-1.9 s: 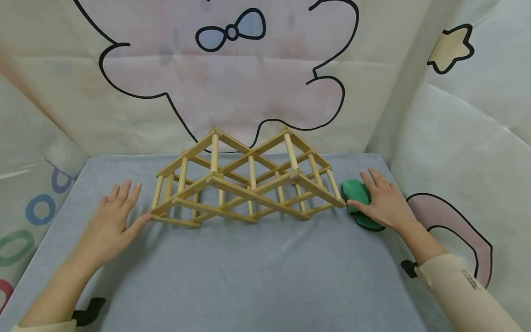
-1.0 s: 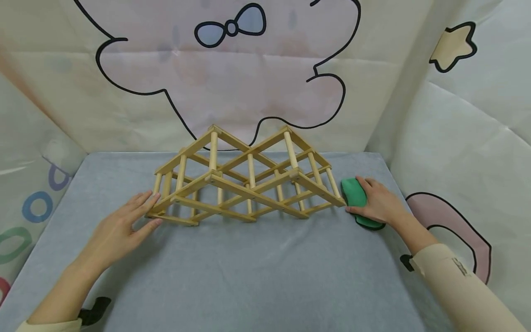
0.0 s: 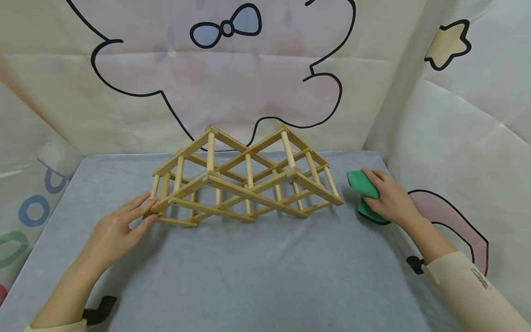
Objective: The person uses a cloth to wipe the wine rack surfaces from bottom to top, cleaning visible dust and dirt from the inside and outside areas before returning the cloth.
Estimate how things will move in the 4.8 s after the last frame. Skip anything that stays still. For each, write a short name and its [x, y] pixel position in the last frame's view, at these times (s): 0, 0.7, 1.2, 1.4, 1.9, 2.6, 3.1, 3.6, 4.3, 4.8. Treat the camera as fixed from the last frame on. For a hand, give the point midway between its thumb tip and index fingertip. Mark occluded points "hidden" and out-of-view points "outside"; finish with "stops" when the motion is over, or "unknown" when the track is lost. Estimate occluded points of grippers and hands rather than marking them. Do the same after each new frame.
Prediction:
green cleaning cloth: [366, 193] [368, 195] [361, 207] [357, 214] [350, 219] [338, 215] [326, 218] [319, 221] [314, 224] [303, 222]
right hand: [368, 183] [372, 197] [365, 213] [362, 220] [357, 225] [342, 219] [329, 220] [319, 225] [312, 227] [300, 225]

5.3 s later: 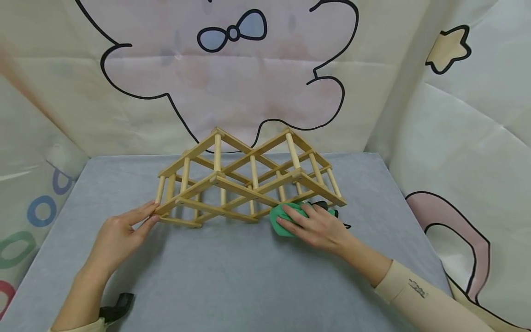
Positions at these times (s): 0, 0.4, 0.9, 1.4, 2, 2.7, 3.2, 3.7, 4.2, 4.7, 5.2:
green cleaning cloth: [289, 219] [287, 220] [280, 223] [272, 225] [266, 228] [237, 227] [222, 225] [214, 228] [200, 233] [170, 227] [180, 220]
right hand: [289, 222] [286, 222] [277, 224] [269, 224] [261, 231] [233, 228] [219, 227] [208, 228] [190, 233] [165, 229] [179, 223]

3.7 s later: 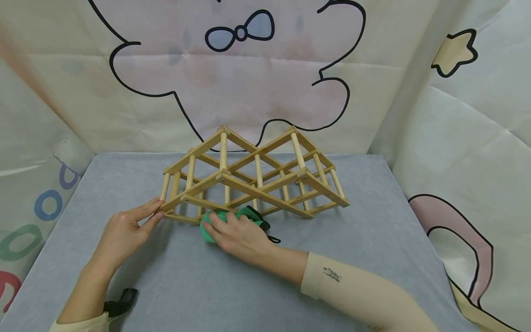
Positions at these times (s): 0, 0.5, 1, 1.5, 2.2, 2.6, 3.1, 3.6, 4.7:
green cleaning cloth: [218, 226] [205, 230] [175, 223] [185, 217] [215, 220] [230, 223] [244, 216] [254, 216] [281, 218]
right hand: [212, 225] [194, 231] [171, 225] [184, 220] [213, 223] [228, 224] [245, 216] [255, 216] [282, 220]

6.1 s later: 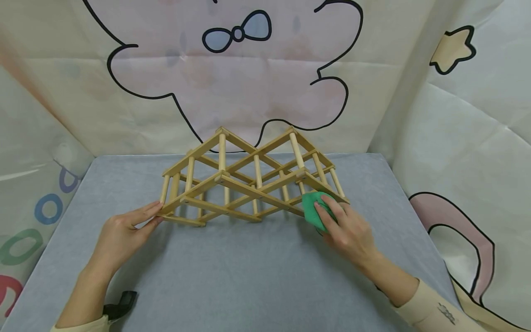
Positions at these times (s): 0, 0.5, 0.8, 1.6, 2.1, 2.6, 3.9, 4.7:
green cleaning cloth: [319, 210] [320, 206] [314, 202] [292, 199] [271, 209] [261, 209] [268, 208] [300, 195]
right hand: [324, 213] [326, 208] [317, 202] [295, 201] [273, 212] [263, 211] [273, 210] [304, 198]

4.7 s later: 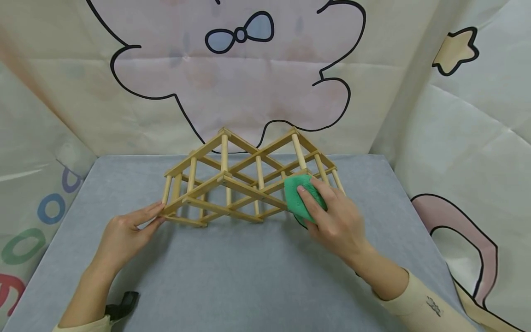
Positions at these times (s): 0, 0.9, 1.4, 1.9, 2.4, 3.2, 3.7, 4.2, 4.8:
green cleaning cloth: [303, 196] [357, 162] [345, 161] [337, 162] [339, 164] [336, 163] [334, 158] [318, 147] [318, 147]
right hand: [306, 199] [363, 152] [346, 159] [338, 166] [344, 170] [337, 169] [336, 164] [320, 154] [320, 155]

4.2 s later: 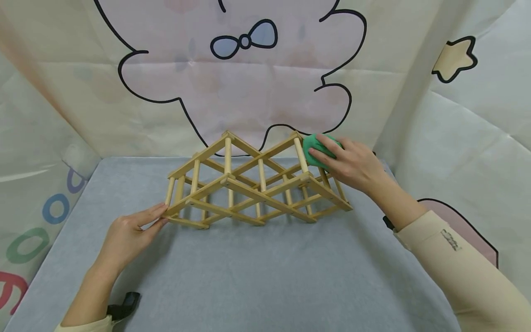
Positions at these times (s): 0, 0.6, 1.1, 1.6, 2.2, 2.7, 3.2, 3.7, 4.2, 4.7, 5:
green cleaning cloth: [319, 150] [319, 151] [323, 154] [318, 147] [301, 126] [262, 116] [249, 142] [256, 149] [248, 143] [265, 117] [304, 109]
left hand: [167, 217] [167, 216] [168, 216] [168, 216] [168, 216] [168, 217] [167, 216] [167, 217] [167, 217] [166, 210] [165, 196]
right hand: [322, 157] [321, 159] [324, 162] [318, 153] [298, 130] [259, 122] [249, 147] [256, 155] [248, 148] [265, 125] [304, 108]

